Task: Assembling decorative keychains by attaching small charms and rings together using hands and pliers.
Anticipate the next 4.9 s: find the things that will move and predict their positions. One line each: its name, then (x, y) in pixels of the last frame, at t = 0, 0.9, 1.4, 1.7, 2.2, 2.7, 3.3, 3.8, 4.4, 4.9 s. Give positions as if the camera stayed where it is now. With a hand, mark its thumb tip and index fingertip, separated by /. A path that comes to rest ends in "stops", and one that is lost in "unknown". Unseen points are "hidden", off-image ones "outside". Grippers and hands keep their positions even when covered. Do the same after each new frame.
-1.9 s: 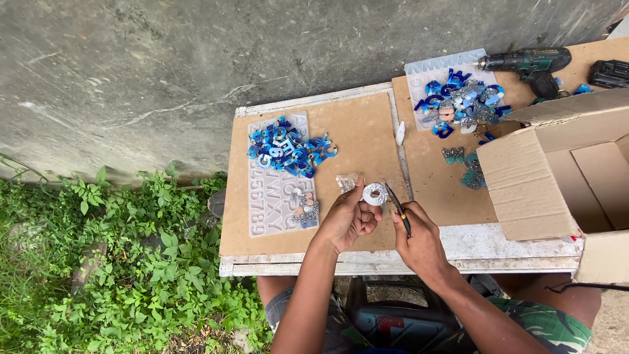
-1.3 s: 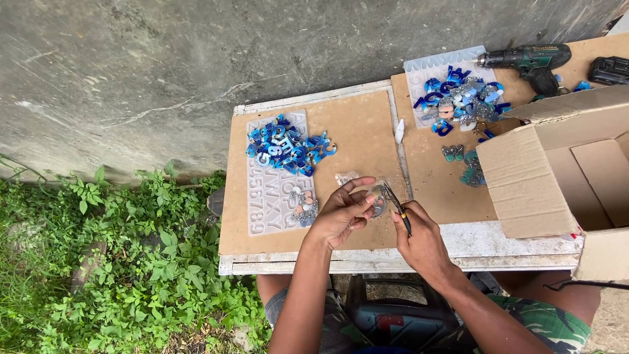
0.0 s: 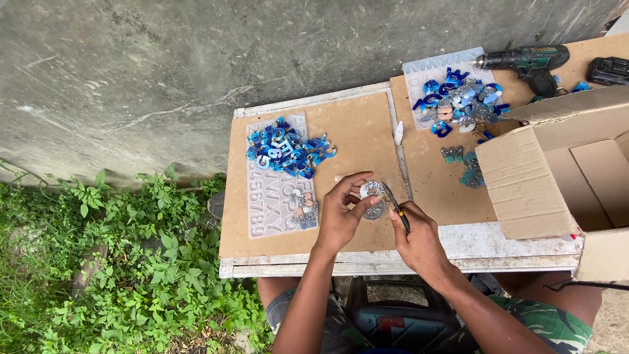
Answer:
black and yellow pliers: (399, 209) (405, 208) (402, 211) (401, 210) (410, 208) (410, 210) (412, 211) (419, 200) (432, 191) (450, 188)
silver glitter and white resin letter O: (372, 192) (369, 185) (372, 196) (371, 199) (381, 194) (381, 197) (381, 197) (374, 187) (375, 187) (344, 189)
left hand: (378, 198)/(370, 172) (367, 187)/(370, 182) (366, 190)/(374, 185) (368, 196)/(375, 195) (375, 193)/(382, 182) (375, 191)/(384, 183) (376, 193)/(385, 183) (379, 190)/(377, 187) (384, 191)/(378, 187) (345, 190)/(346, 189)
right hand: (392, 210)/(394, 226) (401, 209)/(391, 221) (395, 211)/(390, 213) (393, 222)/(400, 222) (401, 213)/(409, 225) (401, 213)/(405, 220) (400, 215)/(410, 224) (416, 201)/(406, 205) (428, 194)/(427, 208) (440, 201)/(453, 199)

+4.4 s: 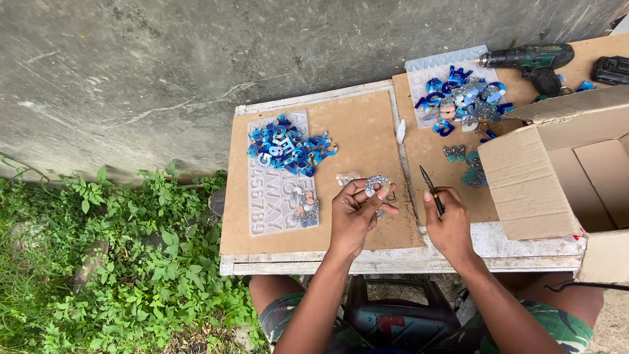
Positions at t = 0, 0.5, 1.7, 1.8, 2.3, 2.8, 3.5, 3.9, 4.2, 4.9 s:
black and yellow pliers: (433, 191) (451, 188) stops
silver glitter and white resin letter O: (376, 186) (345, 188) (344, 202) stops
thin hooked wire tool: (393, 193) (393, 193) (379, 191) (380, 191) (386, 180) (390, 182) (385, 193) (380, 201) stops
left hand: (385, 191)/(380, 186) (346, 189)/(347, 188) (339, 201)/(344, 199) stops
right hand: (430, 193)/(429, 207) (441, 200)/(455, 199) (394, 206)/(389, 196) (393, 205)/(390, 196) (398, 199)/(397, 195) (400, 194)/(402, 190) (399, 205)/(395, 200) stops

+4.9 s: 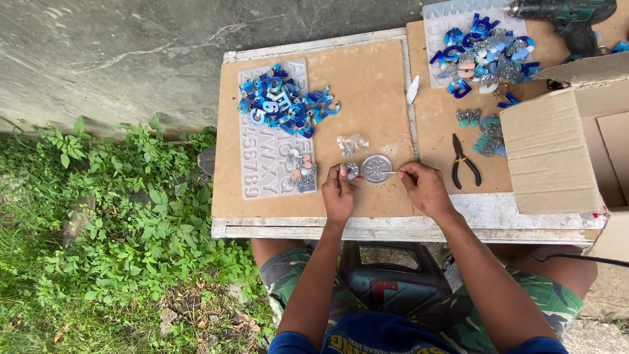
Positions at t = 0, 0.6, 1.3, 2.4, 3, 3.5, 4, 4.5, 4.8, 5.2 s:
silver glitter and white resin letter O: (351, 171) (364, 163) (377, 160) (377, 161) (376, 160) (344, 170) (351, 173) (355, 172) (346, 161) (362, 153)
thin hooked wire tool: (393, 173) (385, 159) (393, 157) (393, 157) (394, 156) (394, 170) (393, 173) stops
left hand: (342, 168)/(350, 169) (355, 163)/(360, 156) (367, 159)/(371, 154) (365, 159)/(372, 154) (364, 158)/(371, 155) (338, 167)/(343, 171) (342, 170)/(348, 174) (347, 172)/(350, 170) (343, 162)/(347, 161) (365, 163)/(364, 159)
right hand: (402, 174)/(399, 174) (400, 164)/(393, 160) (409, 164)/(401, 158) (408, 165)/(399, 160) (408, 164)/(400, 159) (405, 170)/(404, 174) (401, 175)/(398, 178) stops

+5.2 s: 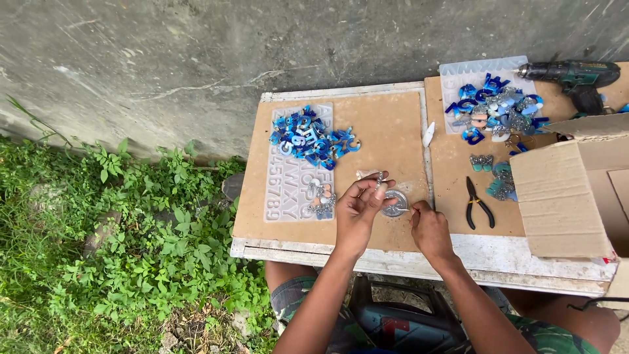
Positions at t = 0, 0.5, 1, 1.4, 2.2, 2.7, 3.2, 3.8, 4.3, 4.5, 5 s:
silver glitter and white resin letter O: (380, 182) (386, 183) (392, 189) (392, 189) (390, 189) (391, 190) (389, 188) (361, 187) (376, 199) (380, 202) (382, 203)
thin hooked wire tool: (405, 209) (408, 206) (415, 183) (409, 183) (406, 185) (406, 187) (405, 185) (406, 191) (407, 205) (407, 206) (411, 209)
left hand: (382, 190)/(382, 187) (390, 194)/(385, 189) (398, 200)/(390, 196) (397, 200)/(388, 196) (395, 200)/(387, 195) (398, 202)/(390, 196) (397, 201)/(389, 196) (361, 193)/(357, 192) (381, 203)/(376, 203) (385, 206)/(379, 205) (387, 209)/(381, 206)
right hand: (417, 210)/(413, 212) (420, 210)/(416, 211) (432, 189)/(426, 188) (428, 191)/(422, 190) (423, 192)/(418, 190) (421, 193)/(416, 190) (420, 193)/(416, 190) (422, 193)/(419, 195) (417, 205)/(414, 209) stops

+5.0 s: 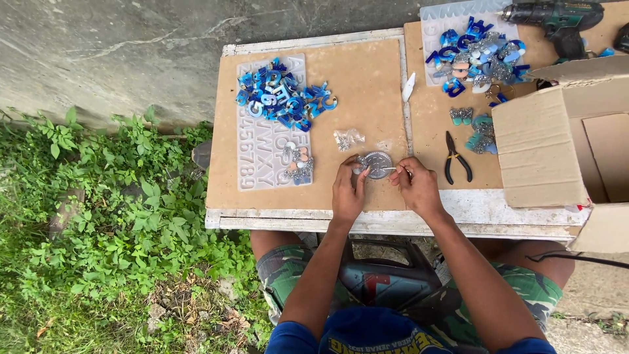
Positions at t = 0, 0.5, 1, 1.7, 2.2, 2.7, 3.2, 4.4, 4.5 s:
silver glitter and white resin letter O: (361, 164) (363, 164) (362, 162) (372, 149) (371, 145) (373, 146) (369, 144) (352, 161) (355, 160)
thin hooked wire tool: (390, 169) (392, 172) (390, 168) (384, 148) (385, 145) (386, 146) (383, 139) (391, 173) (392, 173)
left hand: (367, 170)/(360, 167) (369, 171)/(363, 168) (368, 169)/(362, 167) (374, 157)/(369, 153) (376, 155)/(369, 151) (377, 156)/(369, 152) (373, 153)/(365, 149) (358, 159)/(363, 149) (359, 159)/(367, 147)
right hand: (399, 167)/(396, 171) (398, 167)/(393, 173) (400, 165)/(395, 169) (397, 145)/(389, 147) (401, 144)/(393, 144) (399, 145)/(391, 144) (399, 144)/(390, 142) (399, 166)/(394, 169) (402, 165)/(397, 167)

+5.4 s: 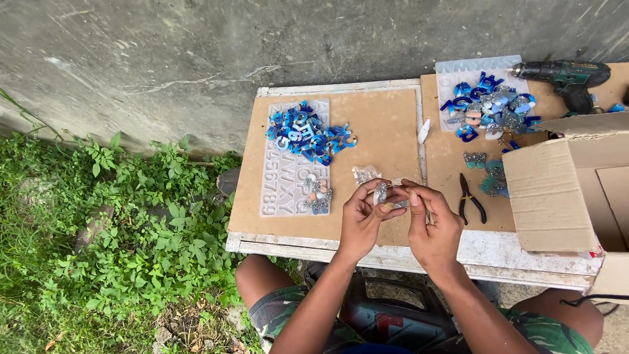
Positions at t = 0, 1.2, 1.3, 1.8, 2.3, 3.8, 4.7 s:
silver glitter and white resin letter O: (380, 193) (375, 189) (369, 189) (360, 201) (361, 187) (430, 146) hidden
thin hooked wire tool: (401, 187) (415, 198) (423, 194) (409, 181) stops
left hand: (387, 203)/(386, 182) (374, 196)/(385, 183) (362, 191)/(383, 185) (349, 197)/(375, 197) (338, 182)/(383, 182) (380, 206)/(379, 193) (386, 231)/(372, 215)
right hand: (416, 196)/(407, 194) (427, 190)/(419, 187) (434, 183)/(428, 181) (412, 182)/(414, 183) (417, 173)/(414, 169) (422, 158)/(446, 139) (512, 108)/(524, 91)

